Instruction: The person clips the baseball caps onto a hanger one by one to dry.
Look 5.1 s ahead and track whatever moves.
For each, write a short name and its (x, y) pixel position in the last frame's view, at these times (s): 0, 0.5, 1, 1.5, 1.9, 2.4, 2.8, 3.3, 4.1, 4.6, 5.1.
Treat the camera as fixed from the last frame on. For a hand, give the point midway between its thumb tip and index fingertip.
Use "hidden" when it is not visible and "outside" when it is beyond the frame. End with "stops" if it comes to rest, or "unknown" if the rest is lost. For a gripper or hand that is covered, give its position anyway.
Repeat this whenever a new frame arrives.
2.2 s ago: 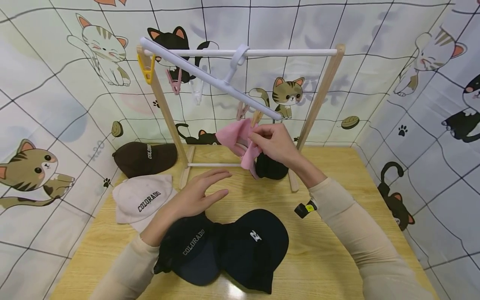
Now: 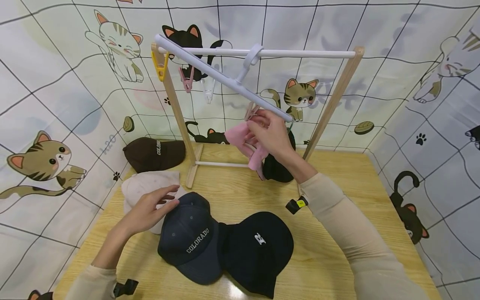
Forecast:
navy Colorado baseball cap: (191, 238) (191, 238) (193, 239) (193, 241) (192, 237) (193, 231) (190, 228) (190, 224) (199, 212) (203, 207) (208, 201)
left hand: (180, 195) (185, 201) (186, 203) (184, 208) (188, 205) (191, 203) (191, 199) (196, 196) (206, 187) (211, 180) (221, 173)

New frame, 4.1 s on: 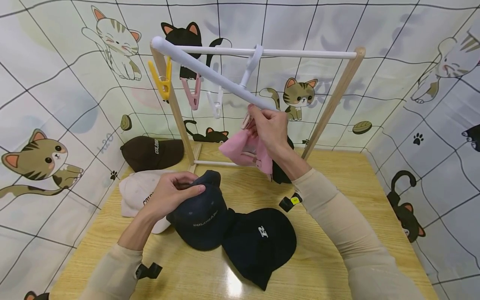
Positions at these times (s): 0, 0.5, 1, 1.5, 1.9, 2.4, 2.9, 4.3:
navy Colorado baseball cap: (200, 212) (205, 206) (211, 200) (218, 193) (220, 190) (222, 187) (224, 180) (231, 172)
left hand: (205, 186) (211, 179) (221, 172) (224, 164) (227, 160) (232, 156) (232, 146) (246, 136)

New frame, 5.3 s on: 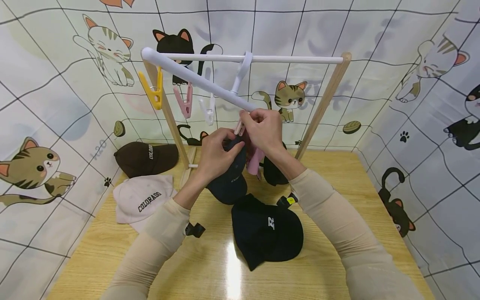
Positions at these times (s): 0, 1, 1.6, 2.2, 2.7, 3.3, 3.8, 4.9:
navy Colorado baseball cap: (228, 175) (228, 175) (228, 175) (228, 173) (226, 174) (224, 173) (226, 167) (228, 151)
left hand: (242, 142) (243, 140) (244, 140) (244, 138) (243, 137) (243, 137) (240, 136) (234, 127)

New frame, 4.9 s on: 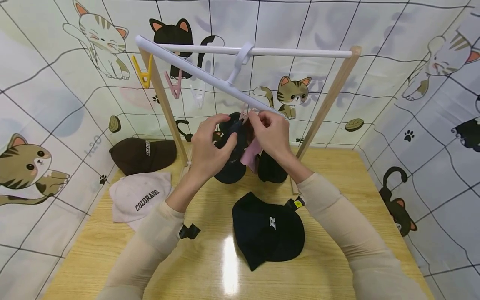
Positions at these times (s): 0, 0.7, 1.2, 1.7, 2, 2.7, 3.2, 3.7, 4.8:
navy Colorado baseball cap: (231, 152) (234, 152) (232, 161) stops
black baseball cap with white R logo: (268, 230) (268, 230) (268, 230) (268, 230) (268, 230) (270, 231) (266, 228) (258, 232) (234, 229)
left hand: (236, 125) (235, 143) (239, 173) (241, 196) (242, 207) (243, 221) (245, 210) (244, 210) (230, 203)
right hand: (254, 119) (267, 120) (267, 121) (256, 122) (247, 122) (232, 124) (226, 122) (222, 120) (217, 115)

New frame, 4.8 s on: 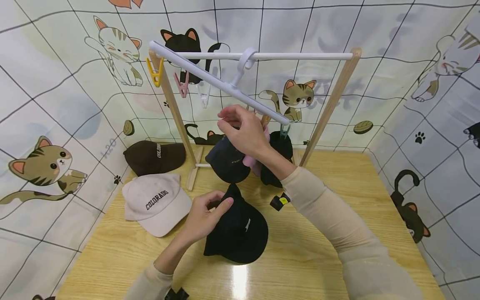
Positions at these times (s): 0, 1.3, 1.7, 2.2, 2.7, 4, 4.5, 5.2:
black baseball cap with white R logo: (237, 227) (213, 215) (203, 206) (195, 199) (194, 197) (193, 195) (193, 193) (200, 190)
white clip hanger: (228, 88) (228, 88) (228, 88) (227, 88) (226, 88) (217, 93) (208, 96) (210, 98)
left hand: (235, 202) (212, 192) (197, 184) (186, 177) (185, 175) (187, 169) (188, 166) (198, 162)
right hand: (222, 118) (209, 101) (202, 98) (197, 96) (198, 91) (193, 101) (189, 109) (196, 118)

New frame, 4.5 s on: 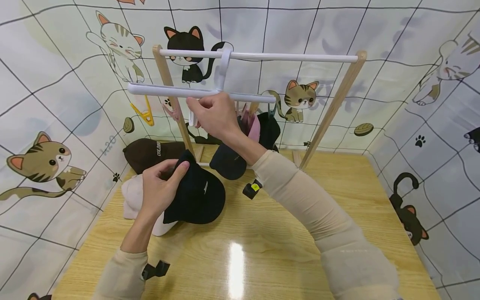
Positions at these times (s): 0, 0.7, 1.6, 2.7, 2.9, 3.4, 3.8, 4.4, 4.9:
black baseball cap with white R logo: (195, 193) (202, 189) (210, 181) (207, 177) (208, 177) (210, 178) (213, 177) (221, 178) (219, 172)
white clip hanger: (212, 95) (214, 97) (215, 97) (215, 97) (216, 97) (217, 98) (218, 98) (224, 98) (222, 98)
left hand: (189, 166) (200, 162) (207, 152) (208, 148) (208, 148) (210, 148) (211, 148) (219, 151) (218, 144)
right hand: (192, 108) (199, 117) (203, 120) (204, 119) (205, 119) (206, 120) (207, 120) (213, 122) (213, 118)

